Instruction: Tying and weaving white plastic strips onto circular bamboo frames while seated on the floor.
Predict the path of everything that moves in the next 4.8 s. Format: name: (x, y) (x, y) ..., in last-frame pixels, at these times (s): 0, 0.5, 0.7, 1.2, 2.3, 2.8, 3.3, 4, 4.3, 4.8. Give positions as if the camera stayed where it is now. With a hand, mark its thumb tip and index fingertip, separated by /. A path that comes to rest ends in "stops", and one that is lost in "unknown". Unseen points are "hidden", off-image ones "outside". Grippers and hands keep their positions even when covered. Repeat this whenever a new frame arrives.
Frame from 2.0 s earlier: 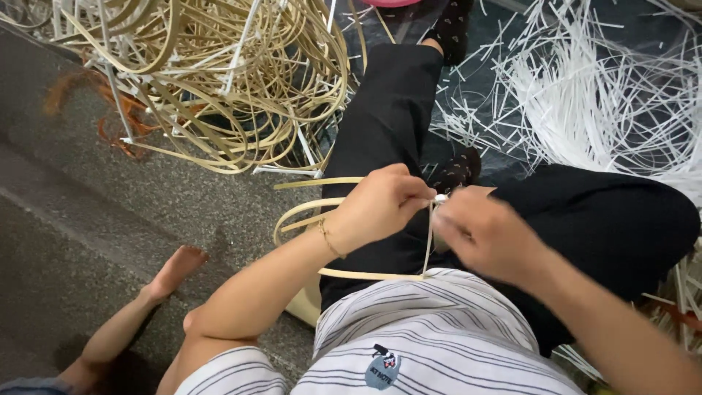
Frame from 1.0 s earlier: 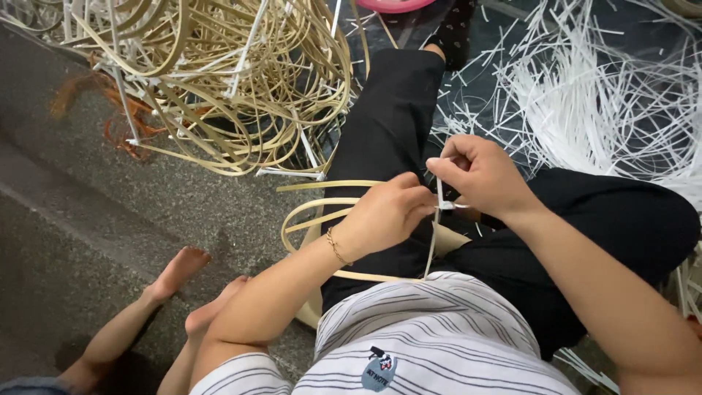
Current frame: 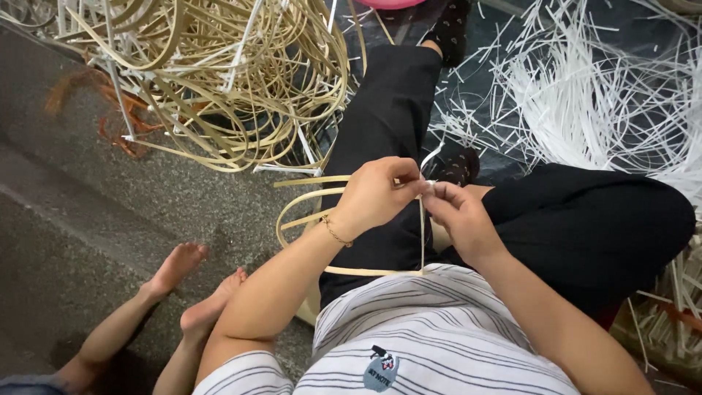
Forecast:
curved bamboo frame with crossbar: (351, 197) (352, 197) (351, 202) (352, 212) (381, 207) (360, 215) (349, 200) (374, 203) (374, 206) (395, 192)
white plastic strip: (431, 162) (430, 163) (441, 167) (403, 164) (412, 206) (463, 234) (464, 164) (447, 147) (419, 168) (454, 175)
left hand: (426, 186)/(416, 184) (426, 197)/(420, 191) (421, 209)/(427, 198) (424, 231)/(426, 222) (403, 203)/(405, 197) (414, 216)/(420, 210) (422, 191)/(411, 186) (427, 195)/(424, 185) (416, 194)/(422, 183) (424, 198)/(436, 186)
right hand: (428, 202)/(423, 204) (433, 180)/(420, 168) (428, 182)/(429, 178) (407, 195)/(414, 205) (425, 195)/(419, 187) (455, 215)/(448, 211) (566, 179)/(541, 187) (429, 206)/(433, 202) (419, 233)/(415, 224) (438, 196)/(421, 202)

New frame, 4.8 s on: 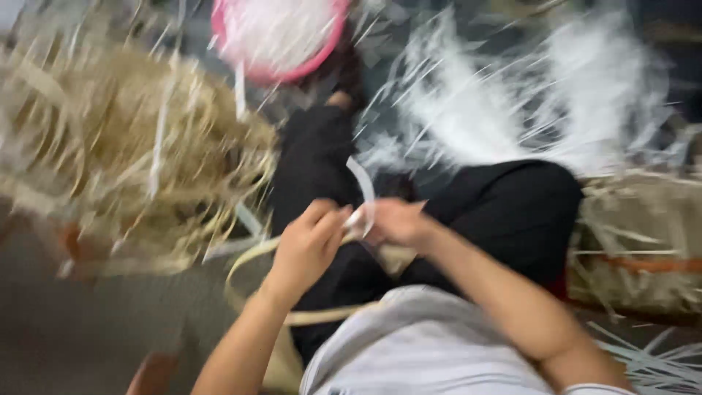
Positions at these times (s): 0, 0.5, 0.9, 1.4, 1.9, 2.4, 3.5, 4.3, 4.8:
curved bamboo frame with crossbar: (313, 233) (350, 230) (345, 222) (348, 220) (315, 202) (340, 225) (361, 210) (341, 240) (342, 248)
white plastic strip: (366, 195) (381, 188) (382, 186) (409, 170) (433, 148) (491, 168) (495, 263) (428, 261) (474, 233)
left hand: (342, 227)/(347, 214) (337, 228)/(347, 210) (337, 216)/(342, 203) (343, 203)/(343, 192) (288, 178)/(298, 179) (338, 190)/(347, 193) (342, 199)/(343, 194) (339, 230)/(325, 229) (344, 252)/(339, 240)
right hand: (364, 217)/(354, 227) (346, 186)/(341, 207) (345, 180)/(340, 201) (433, 153)/(427, 154) (653, 168)/(619, 152) (391, 179)/(369, 166) (369, 257)/(360, 244) (407, 238)/(394, 241) (368, 239)/(376, 245)

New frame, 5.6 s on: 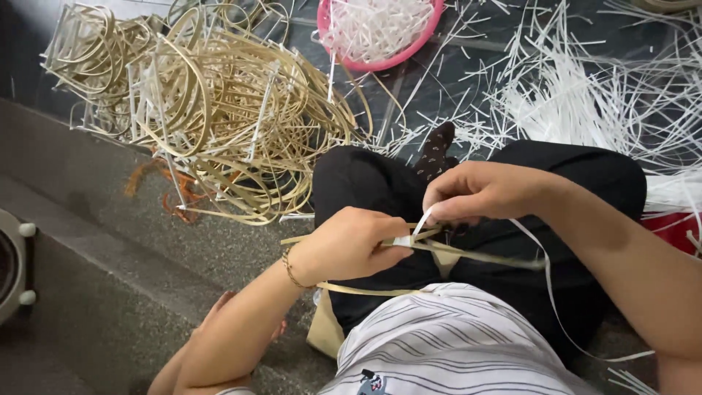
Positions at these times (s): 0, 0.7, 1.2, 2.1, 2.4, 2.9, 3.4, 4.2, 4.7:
curved bamboo frame with crossbar: (400, 239) (397, 234) (398, 220) (392, 222) (392, 216) (396, 202) (396, 204) (386, 229) (375, 244)
white plastic strip: (532, 236) (480, 262) (540, 249) (417, 250) (401, 242) (497, 258) (466, 268) (400, 246) (461, 295)
left hand: (406, 259)/(403, 244) (395, 243)/(404, 230) (400, 218)/(395, 209) (400, 221)/(390, 215) (388, 208)/(394, 202) (387, 200)/(373, 197) (399, 194)/(388, 187) (384, 220)/(381, 212) (368, 244)/(366, 231)
right hand: (435, 215)/(432, 226) (416, 204)/(411, 216) (434, 194)/(430, 206) (441, 266)/(429, 267) (426, 272)/(409, 259) (405, 261)/(393, 250) (425, 191)/(411, 193) (406, 246)/(396, 252) (401, 232)/(388, 230)

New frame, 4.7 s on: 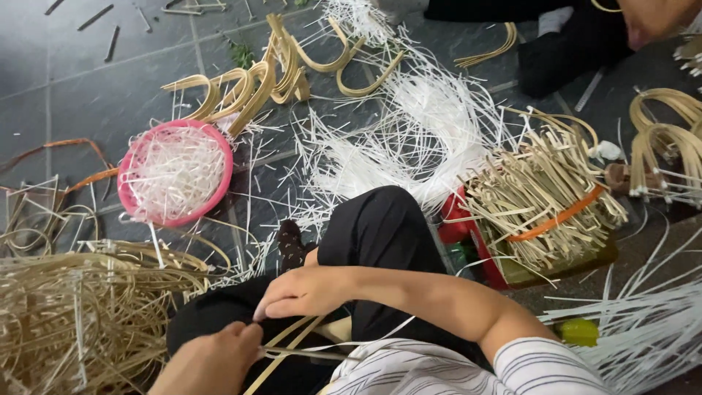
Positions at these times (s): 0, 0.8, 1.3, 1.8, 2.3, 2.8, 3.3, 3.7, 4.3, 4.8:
curved bamboo frame with crossbar: (263, 351) (281, 324) (284, 326) (275, 313) (276, 319) (285, 324) (284, 321) (291, 335) (277, 330) (277, 325)
white plastic strip: (356, 343) (372, 297) (394, 300) (308, 338) (304, 292) (308, 292) (310, 291) (384, 311) (327, 334) (330, 338)
left hand: (257, 356)/(248, 344) (265, 332)/(263, 327) (271, 330)/(270, 323) (263, 326)/(266, 320) (269, 324)/(264, 324) (283, 336)/(275, 332) (279, 330)/(274, 329) (301, 349)/(290, 340) (293, 336)/(292, 329) (291, 323)/(287, 324)
right hand: (275, 326)/(268, 330) (286, 308)/(293, 305) (314, 339)/(316, 353) (320, 341)/(317, 349) (315, 296)/(315, 308) (318, 290)/(320, 300) (320, 291)/(322, 298) (318, 313)/(314, 318) (350, 363)/(342, 370) (344, 357)/(329, 365)

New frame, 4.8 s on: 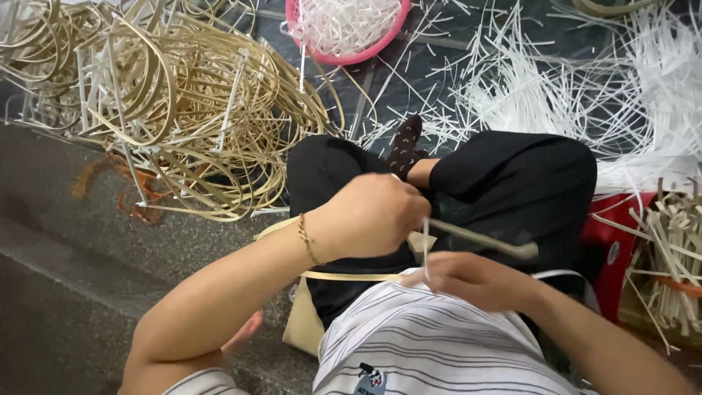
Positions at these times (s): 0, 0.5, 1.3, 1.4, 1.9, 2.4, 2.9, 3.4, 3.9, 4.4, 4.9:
curved bamboo frame with crossbar: (395, 217) (392, 231) (383, 218) (385, 230) (381, 234) (375, 230) (370, 225) (353, 210) (363, 229) stops
white plastic strip: (427, 258) (537, 273) (423, 267) (417, 254) (419, 233) (492, 257) (520, 251) (443, 226) (483, 282) (422, 261) (427, 262)
left hand: (411, 224)/(404, 222) (422, 241)/(410, 236) (412, 230)/(396, 227) (416, 242)/(404, 235) (410, 245)/(395, 240) (412, 250)/(397, 242) (413, 241)/(398, 236) (399, 232)/(388, 229) (419, 273)/(408, 259) (409, 254)/(407, 247) (417, 256)/(413, 250)
right hand: (434, 281)/(410, 278) (433, 261)/(420, 269) (439, 288)/(421, 290) (424, 264)/(413, 274) (426, 242)/(415, 255) (438, 219)/(432, 234) (449, 202)/(448, 224) (452, 224)/(443, 240) (432, 248)/(414, 257) (427, 269)/(417, 283) (430, 257)/(422, 270)

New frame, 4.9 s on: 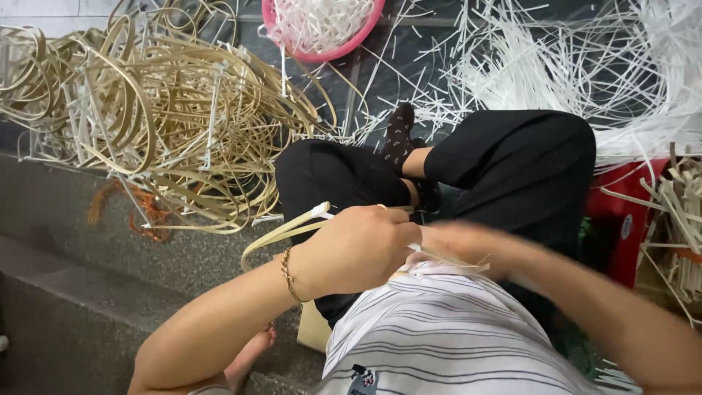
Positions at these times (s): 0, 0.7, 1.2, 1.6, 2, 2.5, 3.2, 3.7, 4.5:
curved bamboo frame with crossbar: (346, 226) (322, 216) (325, 220) (322, 217) (319, 216) (319, 215) (310, 209) stops
white plastic strip: (422, 255) (411, 259) (516, 252) (413, 254) (511, 248) (417, 246) (416, 250) (416, 249) (417, 244)
left hand: (406, 253)/(402, 247) (395, 240)/(384, 237) (402, 247)/(396, 242) (404, 245)/(393, 242) (402, 244)/(393, 241) (405, 249)/(400, 243) (403, 242)/(393, 239) (406, 244)/(398, 240) (410, 241)/(404, 236)
right hand: (424, 250)/(419, 263) (432, 283)/(417, 286) (421, 277)/(411, 283) (428, 282)/(410, 278) (427, 276)/(413, 276) (422, 247)/(415, 264) (435, 276)/(421, 273) (424, 274)/(409, 273) (428, 265)/(421, 266)

